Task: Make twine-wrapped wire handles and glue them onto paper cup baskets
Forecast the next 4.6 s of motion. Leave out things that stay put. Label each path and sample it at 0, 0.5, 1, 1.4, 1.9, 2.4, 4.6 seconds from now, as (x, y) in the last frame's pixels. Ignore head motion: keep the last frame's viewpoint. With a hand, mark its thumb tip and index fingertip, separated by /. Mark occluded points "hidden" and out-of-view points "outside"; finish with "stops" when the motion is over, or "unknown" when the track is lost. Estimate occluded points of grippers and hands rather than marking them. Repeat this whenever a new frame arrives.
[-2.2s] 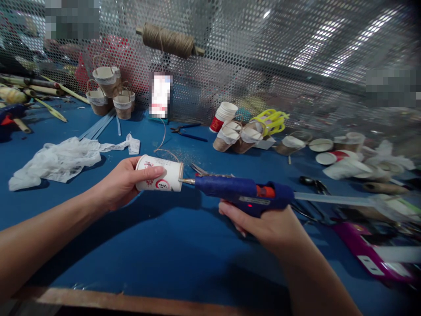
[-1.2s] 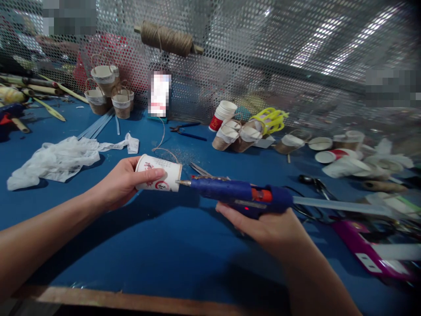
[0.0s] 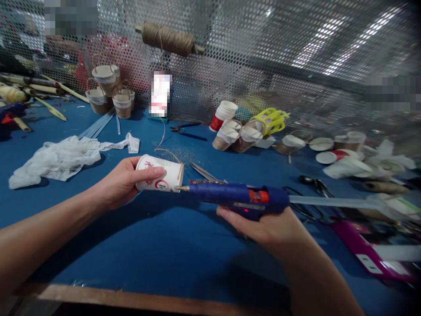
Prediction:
white paper cup with red print: (160, 174) (160, 174) (164, 176) (181, 189) (174, 189) (171, 189) (157, 176)
blue hot glue gun: (240, 198) (236, 201) (255, 185) (232, 175) (226, 181) (228, 182) (233, 197)
strand of jute twine: (162, 143) (162, 144) (162, 143) (169, 152) (164, 153) (162, 151) (153, 147)
left hand: (167, 170)/(168, 169) (168, 172)/(168, 170) (163, 165)/(167, 175) (179, 205)/(189, 197) (179, 193)/(182, 187) (181, 188)/(179, 186) (169, 167)/(166, 170)
right hand: (218, 209)/(222, 209) (226, 214)/(219, 211) (223, 195)/(224, 201) (211, 184)/(210, 182) (205, 190)/(201, 197) (206, 189)/(205, 193) (211, 211)/(219, 214)

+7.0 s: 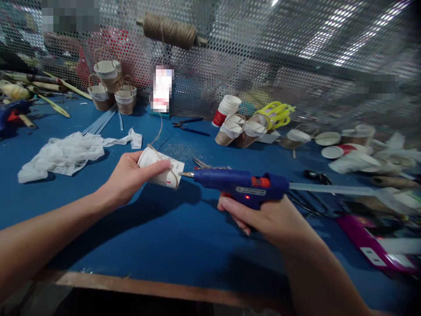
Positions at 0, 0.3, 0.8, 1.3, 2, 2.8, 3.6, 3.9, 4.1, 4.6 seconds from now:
white paper cup with red print: (161, 169) (162, 169) (162, 168) (162, 168) (162, 167) (162, 168) (159, 164) (156, 161) (158, 162) (166, 175)
blue hot glue gun: (242, 185) (243, 181) (243, 187) (245, 182) (247, 183) (247, 179) (245, 159) (228, 152) (222, 150) (218, 155)
strand of jute twine: (156, 140) (157, 139) (158, 138) (158, 137) (157, 136) (158, 135) (159, 132) (154, 131) (156, 130) (153, 139)
left hand: (173, 163)/(170, 164) (173, 164)/(170, 166) (172, 164)/(170, 167) (172, 167)/(169, 168) (173, 167)/(169, 169) (173, 167)/(170, 169) (168, 163)/(165, 162) (165, 159)/(163, 158) (167, 160)/(164, 160) (178, 186)/(171, 188)
right hand: (217, 199)/(222, 207) (219, 196)/(222, 202) (217, 200)/(223, 208) (221, 196)/(226, 204) (222, 196)/(230, 207) (223, 194)/(231, 207) (227, 172)/(224, 171) (218, 156)/(219, 163) (215, 151)/(215, 163) (171, 168)/(171, 166)

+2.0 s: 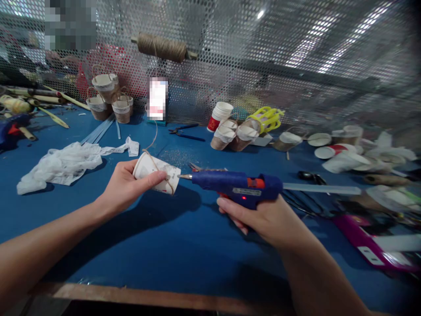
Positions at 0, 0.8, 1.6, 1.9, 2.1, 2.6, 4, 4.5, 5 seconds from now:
white paper cup with red print: (157, 174) (158, 175) (154, 171) (152, 168) (154, 169) (162, 181) (166, 191) stops
blue hot glue gun: (238, 186) (238, 183) (235, 163) (222, 157) (216, 154) (210, 161) stops
strand of jute twine: (152, 144) (153, 143) (153, 141) (149, 140) (151, 139) (148, 147) (169, 152) (169, 153) (167, 156)
left hand: (167, 173)/(164, 175) (167, 174)/(165, 175) (162, 170)/(160, 169) (160, 166)/(159, 165) (162, 167)/(160, 167) (173, 191)/(167, 194) (176, 185)/(173, 184) stops
right hand: (215, 200)/(224, 211) (216, 198)/(225, 211) (220, 177)/(217, 176) (212, 161)/(214, 167) (210, 156)/(211, 168) (166, 174)/(167, 173) (195, 168)/(190, 164) (193, 170)/(189, 167) (187, 176)/(183, 174)

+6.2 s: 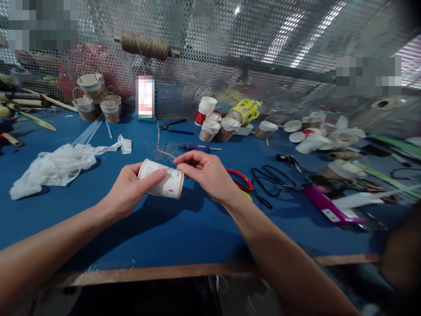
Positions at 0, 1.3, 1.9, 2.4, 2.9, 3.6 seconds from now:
white paper cup with red print: (162, 179) (156, 172) (152, 167) (149, 164) stops
blue hot glue gun: (198, 149) (198, 149) (201, 151) (213, 129) (211, 172) (209, 175)
strand of jute twine: (159, 150) (147, 145) (147, 138) (144, 137) (145, 141) (144, 142)
left hand: (168, 170)/(166, 174) (165, 161)/(161, 167) (163, 165)/(158, 163) (159, 158)/(154, 159) (156, 158)/(151, 162) (158, 156)/(159, 161)
right hand: (177, 166)/(175, 163) (173, 181)/(176, 186) (205, 149)/(207, 153) (208, 148)/(210, 143) (198, 182)/(198, 184) (201, 178)/(197, 185)

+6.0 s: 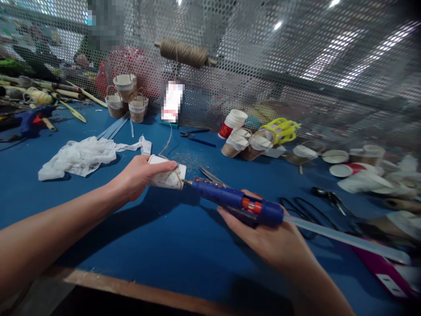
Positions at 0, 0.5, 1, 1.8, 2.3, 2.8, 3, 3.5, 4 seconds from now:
blue hot glue gun: hidden (240, 203) (243, 200) (248, 188) (245, 193) (248, 186) (243, 191) (249, 184) (246, 186)
left hand: (179, 164)/(176, 169) (179, 164)/(176, 170) (181, 167)/(177, 171) (184, 169)/(178, 168) (184, 170)/(179, 168) (185, 171)/(178, 169) (184, 170)/(178, 169) (184, 173)/(178, 169) (184, 176)/(179, 172)

